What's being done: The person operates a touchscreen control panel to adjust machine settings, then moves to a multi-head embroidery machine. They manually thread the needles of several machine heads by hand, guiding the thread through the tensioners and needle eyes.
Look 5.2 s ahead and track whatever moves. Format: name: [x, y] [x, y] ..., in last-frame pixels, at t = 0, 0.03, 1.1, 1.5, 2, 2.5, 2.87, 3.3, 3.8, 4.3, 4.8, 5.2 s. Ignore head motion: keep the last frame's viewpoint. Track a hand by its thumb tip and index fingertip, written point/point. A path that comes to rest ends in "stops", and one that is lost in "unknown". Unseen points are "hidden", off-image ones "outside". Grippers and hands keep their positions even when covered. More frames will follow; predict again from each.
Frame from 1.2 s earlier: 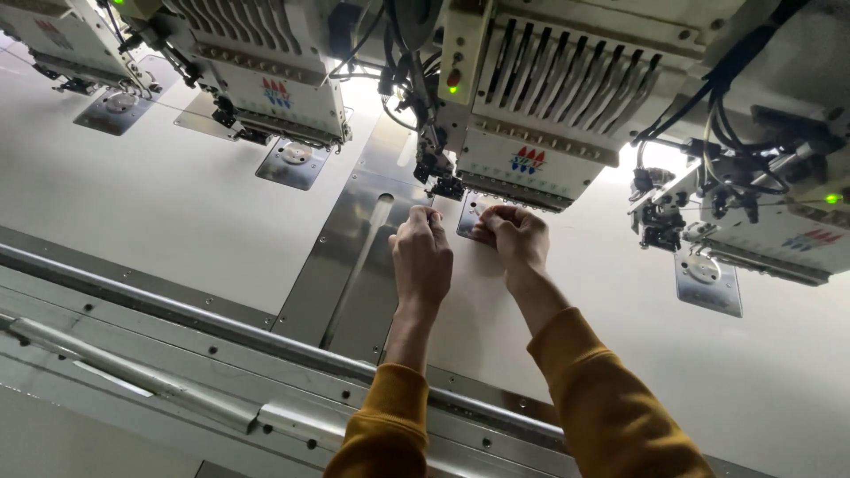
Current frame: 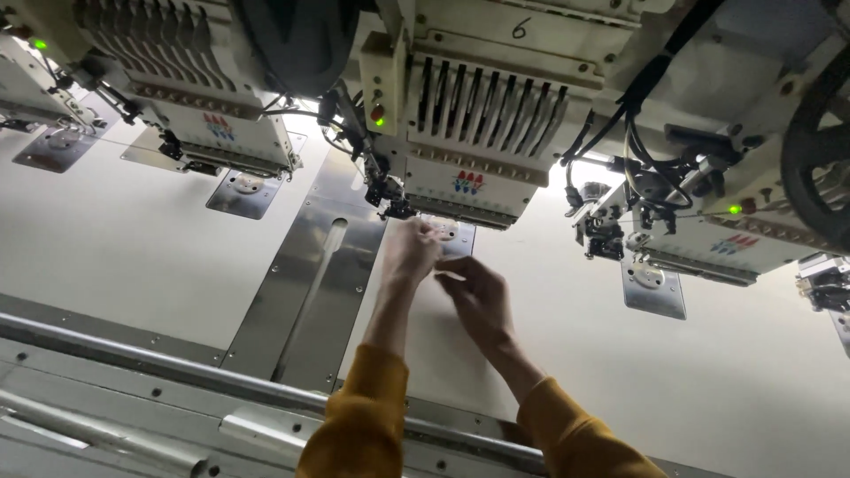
left hand: [442, 236]/[443, 239] [436, 237]/[437, 240] [397, 237]/[404, 234] [352, 228]/[356, 228] [385, 213]/[389, 221] [400, 217]/[402, 222] [446, 235]/[447, 243] [427, 294]/[442, 289] [440, 268]/[450, 260] [451, 288]/[467, 277] [425, 246]/[440, 243] [415, 243]/[430, 240]
right hand: [437, 272]/[435, 258] [444, 269]/[442, 253] [447, 255]/[438, 243] [430, 250]/[422, 245] [456, 227]/[468, 220] [450, 245]/[448, 243] [439, 281]/[432, 273] [443, 220]/[431, 219] [450, 202]/[445, 211] [452, 216]/[445, 212] [488, 277]/[505, 248] [480, 327]/[466, 314]

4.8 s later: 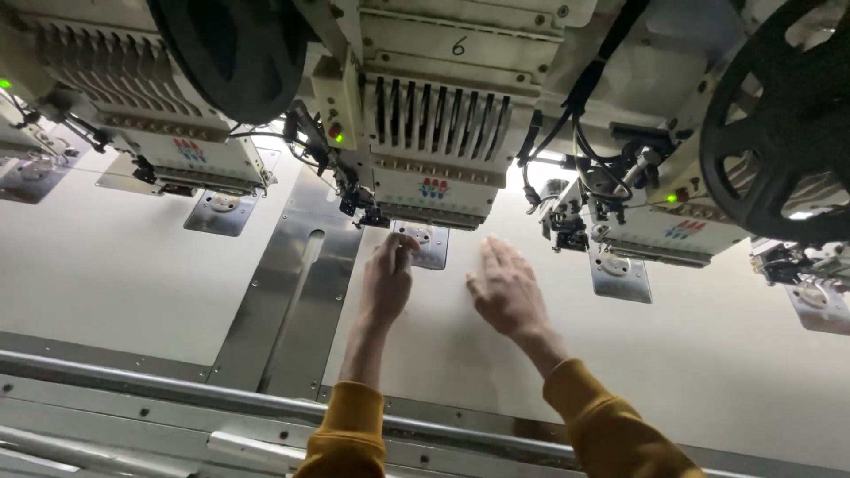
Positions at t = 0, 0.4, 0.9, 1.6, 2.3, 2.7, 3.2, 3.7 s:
pink thread strands: hidden hidden hidden [409, 301] [422, 295] [436, 293] [431, 319] [422, 269]
left hand: [405, 250]/[419, 246] [394, 248]/[409, 244] [465, 263]/[465, 240] [374, 346]/[370, 302] [406, 311]/[408, 282] [426, 291]/[425, 293] [433, 306]/[433, 304] [419, 272]/[413, 262]
right hand: [467, 276]/[482, 247] [460, 324]/[446, 312] [472, 316]/[464, 290] [471, 322]/[453, 291] [467, 323]/[448, 277] [464, 323]/[440, 291] [430, 318]/[425, 315] [448, 336]/[438, 297]

